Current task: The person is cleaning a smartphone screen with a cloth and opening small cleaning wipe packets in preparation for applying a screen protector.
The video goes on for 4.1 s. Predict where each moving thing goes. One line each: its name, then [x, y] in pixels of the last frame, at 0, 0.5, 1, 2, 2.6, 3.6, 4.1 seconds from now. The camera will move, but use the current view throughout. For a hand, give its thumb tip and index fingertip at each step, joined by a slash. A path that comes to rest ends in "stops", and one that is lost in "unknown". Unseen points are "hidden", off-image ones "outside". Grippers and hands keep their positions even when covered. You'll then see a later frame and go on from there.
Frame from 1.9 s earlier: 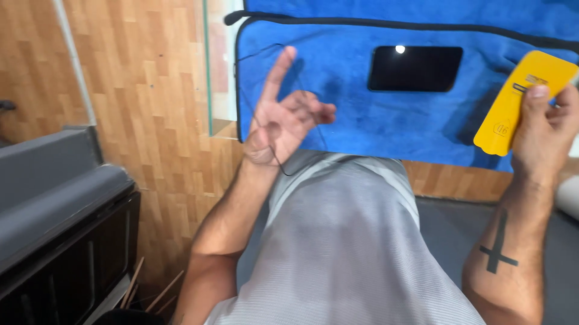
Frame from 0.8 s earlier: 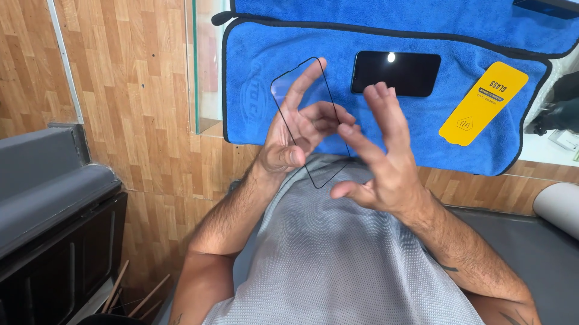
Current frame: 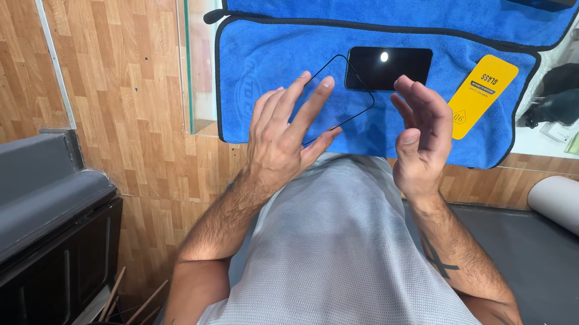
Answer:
clear glass screen protector with black rim: [327, 99] [295, 84] [285, 85] [286, 90] stops
yellow and blue screen protector package: hidden hidden hidden outside [302, 98] outside outside
left hand: [340, 126]/[327, 85] [278, 85]/[297, 71] [229, 90]/[273, 90] outside [330, 97]/[319, 9] [240, 3]/outside [257, 1]/outside
right hand: [410, 133]/[417, 89] [407, 124]/[417, 91] [394, 117]/[405, 86] [365, 139]/[360, 126] [374, 127]/[373, 90] [455, 92]/[456, 82] [444, 95]/[438, 87]

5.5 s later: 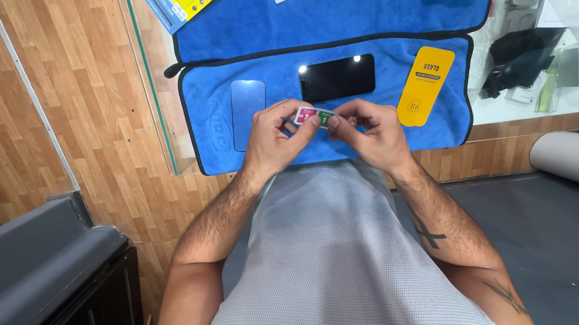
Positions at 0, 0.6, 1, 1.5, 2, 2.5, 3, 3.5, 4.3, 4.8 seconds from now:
pink wipe packet: [306, 116] [310, 132] [310, 142] [307, 139] [265, 92] [263, 105] [276, 118] [281, 127] [284, 134] [270, 130]
green wipe packet: [326, 119] [336, 129] [334, 138] [317, 102] [301, 69] [285, 34] stops
left hand: [318, 116]/[316, 113] [309, 128]/[316, 130] [310, 130]/[313, 138] [308, 126]/[314, 133] [257, 90]/[265, 79] [255, 103]/[256, 92] [267, 113]/[269, 105] [271, 123]/[272, 115] [279, 132]/[282, 121] [264, 129]/[267, 120]
right hand: [330, 118]/[329, 121] [323, 126]/[324, 128] [316, 132]/[317, 138] [311, 136]/[315, 138] [299, 64]/[295, 59] [281, 101]/[278, 99] [287, 114]/[282, 113] [287, 127]/[284, 125] [289, 130]/[285, 131] [297, 133]/[285, 133]

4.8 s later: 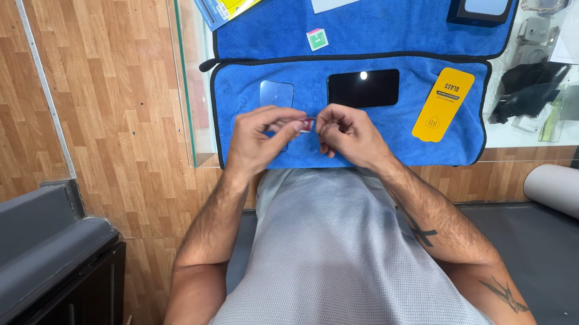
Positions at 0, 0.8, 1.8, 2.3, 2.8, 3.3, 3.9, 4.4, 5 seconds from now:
yellow backing card marked GLASS: [443, 105] [443, 105] [443, 105] [443, 105] [443, 105] [443, 105] [452, 110] [468, 84] [496, 66]
pink wipe packet: [306, 125] [314, 128] [267, 24] stops
small white cleaning wipe: hidden hidden [335, 129] [336, 143] [339, 144] [339, 146] [356, 147] stops
left hand: [298, 123]/[303, 115] [309, 127]/[311, 121] [332, 132]/[331, 126] [333, 142]/[333, 145] [333, 141]/[334, 145] [333, 137]/[333, 143] [356, 144]/[345, 146] [356, 142]/[344, 147] [357, 139]/[347, 140]
right hand: [324, 133]/[314, 131] [320, 127]/[318, 127] [342, 126]/[338, 129] [339, 144]/[336, 146] [339, 148]/[337, 148] [398, 124]/[408, 107] [456, 106]/[470, 93] [476, 70]/[486, 69] [512, 49]/[517, 58]

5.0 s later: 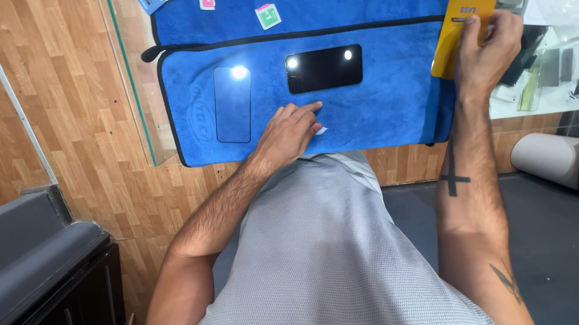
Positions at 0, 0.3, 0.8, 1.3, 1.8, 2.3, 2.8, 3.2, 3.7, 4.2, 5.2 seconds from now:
yellow backing card marked GLASS: [461, 34] [420, 27] stops
small white cleaning wipe: [321, 130] [321, 129] [317, 115] [329, 80] [325, 78] [316, 72] [313, 77] [327, 62] [289, 63] [298, 61] [310, 51]
left hand: [320, 124]/[311, 127] [317, 121]/[311, 127] [314, 110]/[313, 116] [301, 117]/[300, 114] [284, 98]/[283, 73] [275, 98]/[273, 66] [265, 98]/[262, 64] [263, 100]/[262, 60] [271, 102]/[268, 58] [281, 103]/[285, 49] [289, 102]/[275, 33]
right hand: [477, 15]/[483, 24] [422, 8]/[440, 1] [317, 114]/[316, 106] [352, 69]/[358, 68] [320, 96]/[321, 77] [303, 100]/[310, 73] [306, 110]/[308, 81] [318, 95]/[321, 63] [278, 94]/[283, 65] [293, 86]/[292, 62] [303, 76]/[301, 52]

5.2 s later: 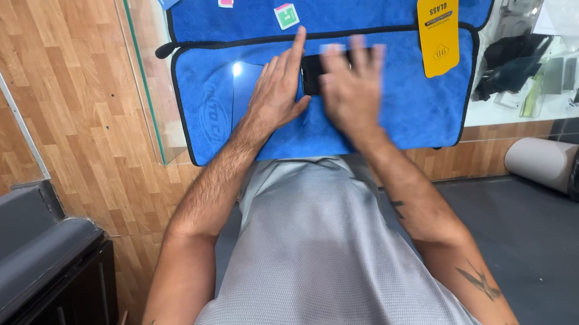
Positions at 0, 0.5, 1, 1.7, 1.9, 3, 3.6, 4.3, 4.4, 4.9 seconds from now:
small white cleaning wipe: [331, 51] [328, 64] [374, 50] [352, 69] [314, 81] [377, 75] [313, 81] [334, 78] [326, 60] [301, 79]
left hand: [306, 101]/[299, 30] [306, 99]/[299, 30] [306, 98]/[299, 30] [307, 99]/[304, 34] [303, 99]/[307, 34] [297, 95]/[310, 35] [286, 94]/[304, 36] [281, 91]/[301, 36] [282, 91]/[301, 36] [284, 85]/[299, 33]
right hand: [325, 75]/[324, 51] [327, 89]/[321, 67] [370, 72]/[372, 49] [346, 91]/[344, 71] [310, 106]/[307, 84] [372, 94]/[374, 76] [313, 104]/[309, 83] [333, 101]/[329, 79] [321, 85]/[324, 60] [297, 120]/[303, 77]

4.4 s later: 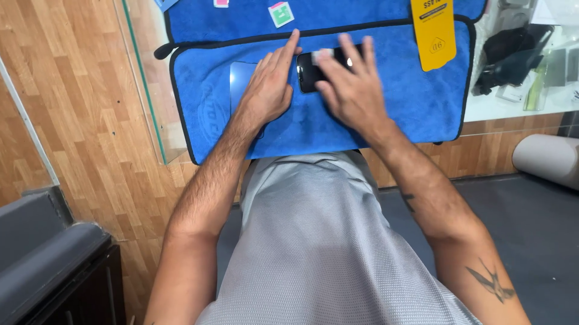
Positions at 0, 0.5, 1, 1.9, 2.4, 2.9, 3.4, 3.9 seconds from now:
small white cleaning wipe: [321, 56] [296, 75] [326, 85] [368, 67] [310, 93] [334, 120] [329, 140] [357, 152]
left hand: [279, 88]/[295, 32] [280, 82]/[293, 30] [278, 86]/[294, 30] [280, 85]/[294, 33] [284, 86]/[297, 34] [302, 98]/[304, 77] [324, 140]/[327, 135] [355, 156]/[362, 150]
right hand: [316, 81]/[318, 56] [293, 114]/[297, 72] [315, 124]/[329, 83] [357, 93]/[372, 65] [312, 95]/[310, 91] [335, 119]/[338, 109] [334, 137]/[330, 130] [356, 151]/[363, 147]

